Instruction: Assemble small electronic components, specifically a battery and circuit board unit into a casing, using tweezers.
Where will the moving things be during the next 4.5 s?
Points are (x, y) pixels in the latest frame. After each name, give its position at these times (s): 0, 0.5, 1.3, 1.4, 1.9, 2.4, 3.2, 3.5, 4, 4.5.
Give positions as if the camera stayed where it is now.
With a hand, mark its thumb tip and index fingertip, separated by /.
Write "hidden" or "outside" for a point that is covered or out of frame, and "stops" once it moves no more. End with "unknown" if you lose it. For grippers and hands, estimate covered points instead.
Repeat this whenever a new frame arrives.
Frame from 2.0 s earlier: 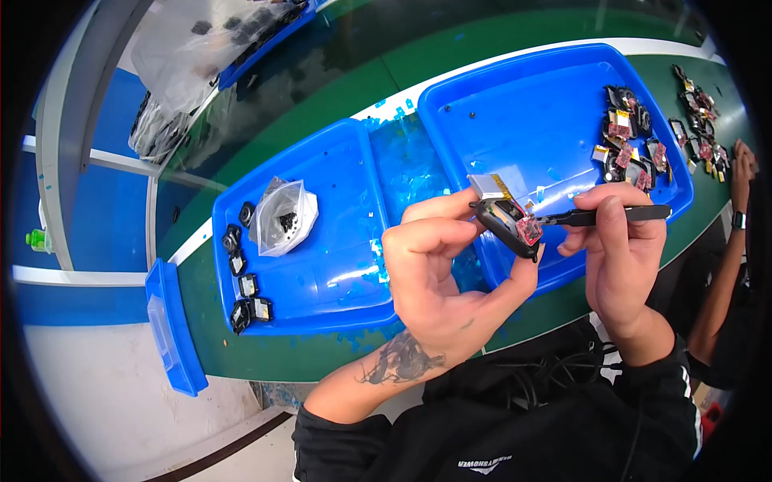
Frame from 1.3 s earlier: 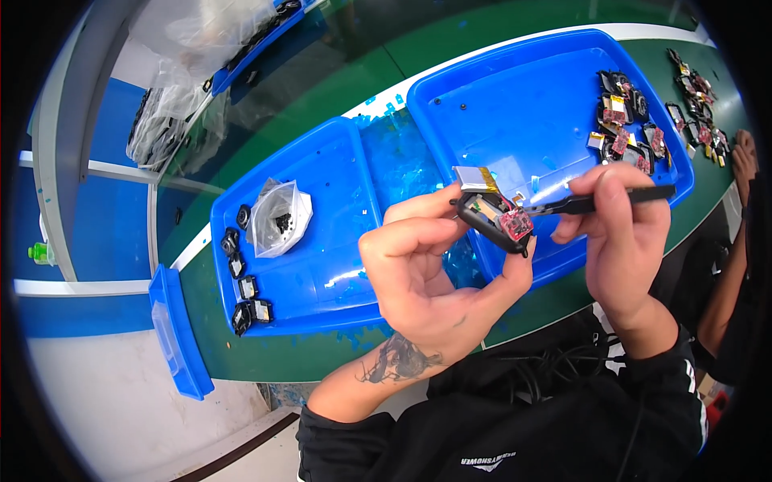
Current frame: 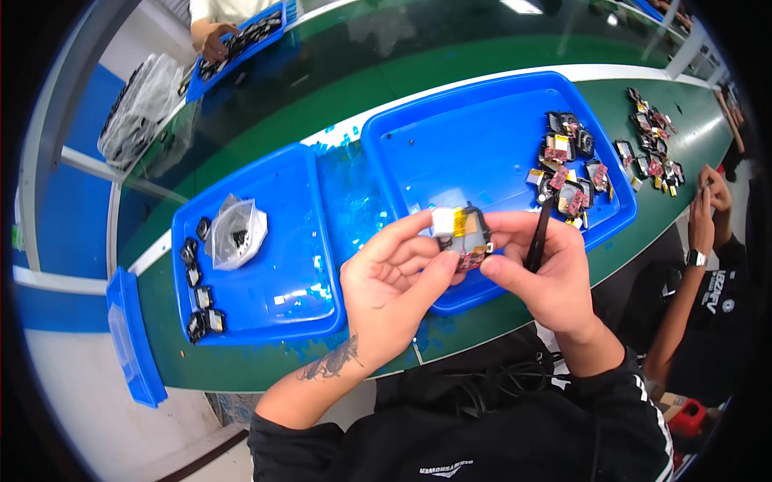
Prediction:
black tweezers: (539, 237) (536, 232) (533, 228) (526, 216) (428, 45) (489, 23) (552, 204) (539, 209) (582, 175) (537, 208)
black casing with red circuit board and battery: (462, 235) (452, 231) (456, 228) (449, 221) (412, 73) (469, 48) stops
black casing with red circuit board and battery: (533, 231) (533, 231) (533, 231) (533, 231) (533, 231) (533, 231) (528, 231) (530, 227) (518, 235) (500, 234)
left hand: (449, 258)/(435, 207) (452, 250)/(439, 215) (458, 251)/(441, 212) (455, 247)/(430, 202) (504, 315)/(514, 306) (462, 279)/(462, 264) (408, 231)/(405, 215) (410, 230)/(407, 212) (441, 237)/(429, 196) (444, 240)/(436, 205)
right hand: (480, 266)/(479, 221) (481, 246)/(476, 215) (479, 247)/(478, 219) (476, 239)/(473, 213) (422, 72)/(427, 70) (466, 44)/(478, 54) (538, 244)/(539, 208) (529, 252)/(540, 204) (551, 202)/(556, 185) (528, 239)/(528, 216)

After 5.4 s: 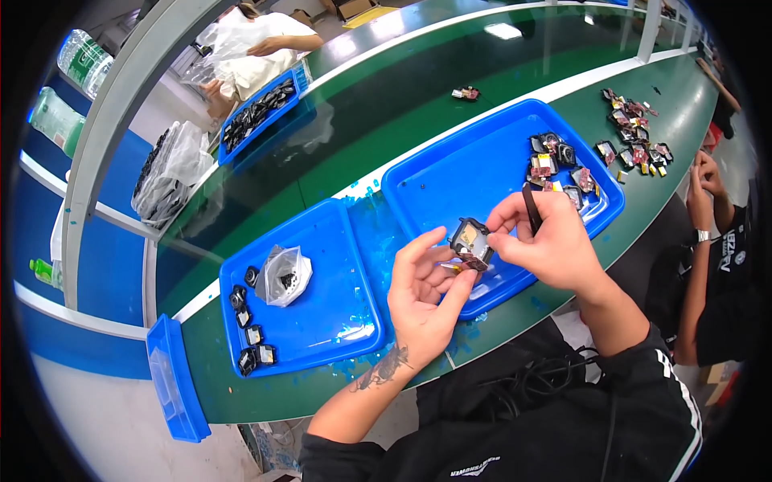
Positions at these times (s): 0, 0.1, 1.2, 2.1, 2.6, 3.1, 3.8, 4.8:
black tweezers: (532, 211) (534, 211) (536, 225) (502, 203) (299, 269) (298, 271) (554, 246) (554, 245)
black casing with red circuit board and battery: (470, 245) (471, 244) (466, 258) (464, 246) (502, 273) (503, 271) (470, 251) (471, 255)
left hand: (475, 282)/(449, 234) (473, 280)/(447, 232) (480, 282)/(478, 267) (485, 260)/(484, 250) (518, 283)/(521, 278) (516, 278)/(519, 272) (483, 273)/(481, 251) (489, 273)/(485, 257)
right hand: (496, 241)/(497, 229) (496, 241)/(497, 230) (497, 246)/(490, 233) (463, 231)/(468, 227) (308, 267)/(311, 259) (306, 269)/(302, 264) (501, 256)/(496, 244) (509, 254)/(503, 243)

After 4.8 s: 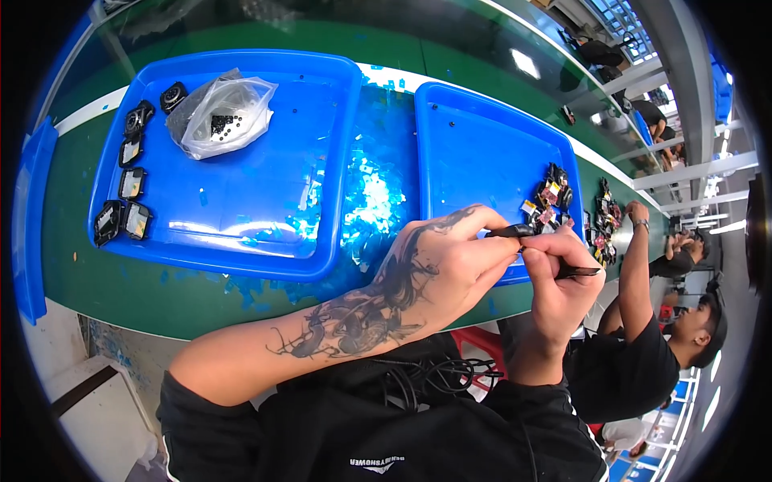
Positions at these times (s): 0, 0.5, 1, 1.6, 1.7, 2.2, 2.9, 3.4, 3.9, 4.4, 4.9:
black tweezers: (574, 271) (569, 256) (564, 252) (565, 255) (559, 264) (541, 270) (532, 244) (553, 251) (556, 246) (565, 246) (536, 275)
black casing with red circuit board and battery: (511, 233) (503, 234) (502, 245) (493, 237) (496, 232) (492, 238) (483, 228) (497, 211) (489, 230) (488, 229) (478, 225)
left hand: (502, 258)/(513, 241) (494, 259)/(505, 247) (485, 264)/(503, 252) (484, 258)/(498, 242) (487, 261)/(497, 241) (486, 264)/(489, 247) (478, 248)/(482, 235) (489, 247)/(497, 213) (484, 258)/(490, 241) (490, 245)/(487, 239) (479, 230)/(475, 228)
right hand: (520, 250)/(527, 238) (520, 249)/(524, 249) (514, 258)/(523, 258) (507, 256)/(506, 251) (507, 257)/(507, 250) (498, 258)/(503, 253) (497, 245)/(504, 244) (510, 230)/(503, 232) (513, 248)/(505, 251) (539, 234)/(516, 240) (519, 279)/(518, 261)

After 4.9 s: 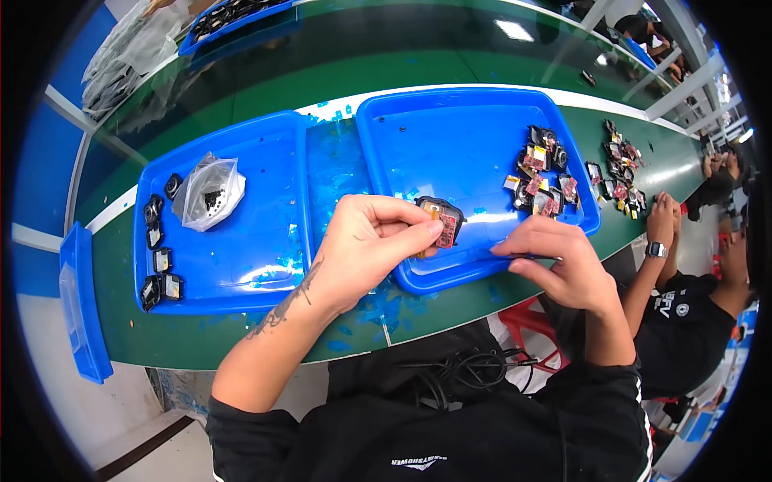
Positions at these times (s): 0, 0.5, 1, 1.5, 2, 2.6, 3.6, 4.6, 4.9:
black tweezers: (531, 254) (526, 265) (536, 251) (539, 213) (547, 225) (547, 244) (547, 230) (517, 214) (508, 211)
black casing with red circuit board and battery: (439, 222) (450, 251) (448, 239) (444, 224) (449, 226) (446, 225) (451, 228) (463, 209) (450, 206)
left hand: (437, 227)/(440, 225) (450, 253)/(453, 256) (455, 267)/(459, 241) (457, 257)/(449, 195) (451, 263)/(447, 206) (458, 267)/(449, 208) (454, 264)/(444, 207) (445, 252)/(420, 169) (436, 240)/(419, 173)
right hand: (514, 263)/(505, 244) (527, 293)/(519, 260) (519, 262)/(518, 238) (527, 209)/(518, 202) (527, 233)/(524, 215) (525, 258)/(528, 228) (540, 230)/(533, 213) (462, 228)/(466, 207) (454, 225)/(459, 209)

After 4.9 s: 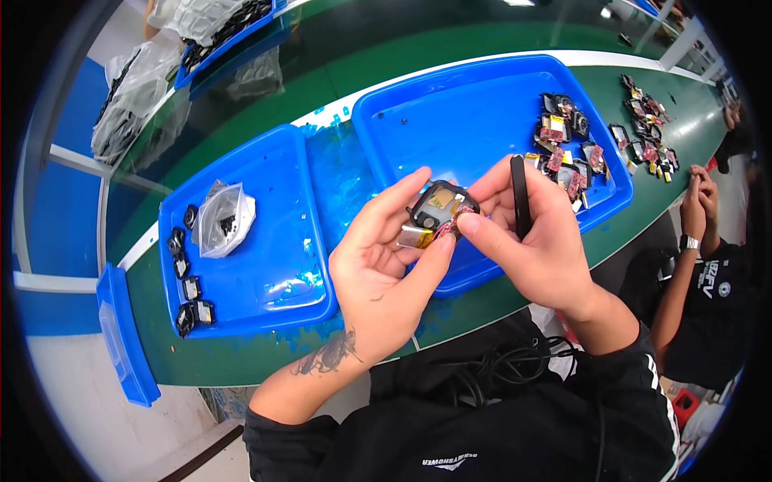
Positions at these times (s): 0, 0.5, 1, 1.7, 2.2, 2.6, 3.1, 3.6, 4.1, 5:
black tweezers: (521, 199) (500, 189) (486, 183) (441, 27) (475, 10) (563, 78) (570, 94) (582, 109) (598, 149) (565, 180)
black casing with red circuit board and battery: (442, 211) (397, 210) (383, 214) (411, 39) (504, 22) stops
black casing with red circuit board and battery: (579, 124) (579, 124) (579, 124) (579, 124) (579, 124) (579, 124) (579, 124) (579, 132) (567, 136) (450, 211)
left hand: (445, 242)/(416, 171) (434, 227)/(412, 167) (432, 221)/(394, 157) (495, 287)/(533, 294) (491, 282)/(523, 272) (469, 265)/(497, 243) (461, 259)/(484, 234) (460, 257)/(477, 228) (444, 231)/(433, 180) (441, 214)/(444, 183)
right hand: (462, 223)/(468, 203) (450, 216)/(451, 198) (443, 212)/(450, 201) (432, 53)/(442, 54) (458, 29)/(471, 31) (566, 104)/(567, 92) (564, 126)/(567, 107) (576, 136)/(575, 118) (586, 159)/(585, 149) (514, 211)/(498, 194)

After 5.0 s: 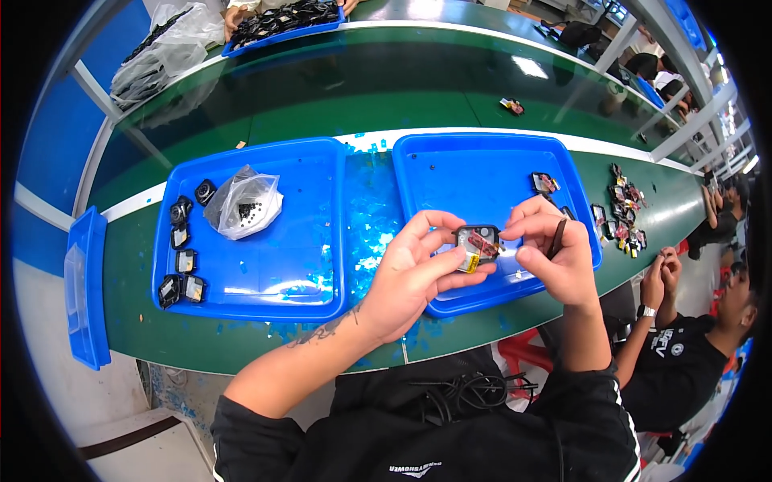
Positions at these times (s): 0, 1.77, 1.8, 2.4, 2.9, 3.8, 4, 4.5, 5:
black tweezers: (556, 239) (539, 209) (541, 198) (413, 132) (305, 96) (504, 258) (509, 252) (531, 252) (530, 280)
black casing with red circuit board and battery: (478, 243) (458, 247) (455, 242) (455, 247) (455, 250) (452, 238) (457, 247) stops
left hand: (462, 246)/(466, 224) (477, 236)/(487, 227) (474, 233)/(482, 224) (453, 272)/(462, 262) (463, 243)/(468, 235) (451, 239)/(461, 225) (454, 236)/(463, 224) (466, 251)/(472, 238) (471, 262)/(479, 241)
right hand: (513, 256)/(505, 240) (498, 218)/(495, 214) (490, 203)/(485, 199) (249, 221)/(249, 215) (316, 151)/(318, 139) (469, 233)/(475, 230) (468, 232)/(474, 230) (490, 234)/(493, 227) (486, 255)/(494, 248)

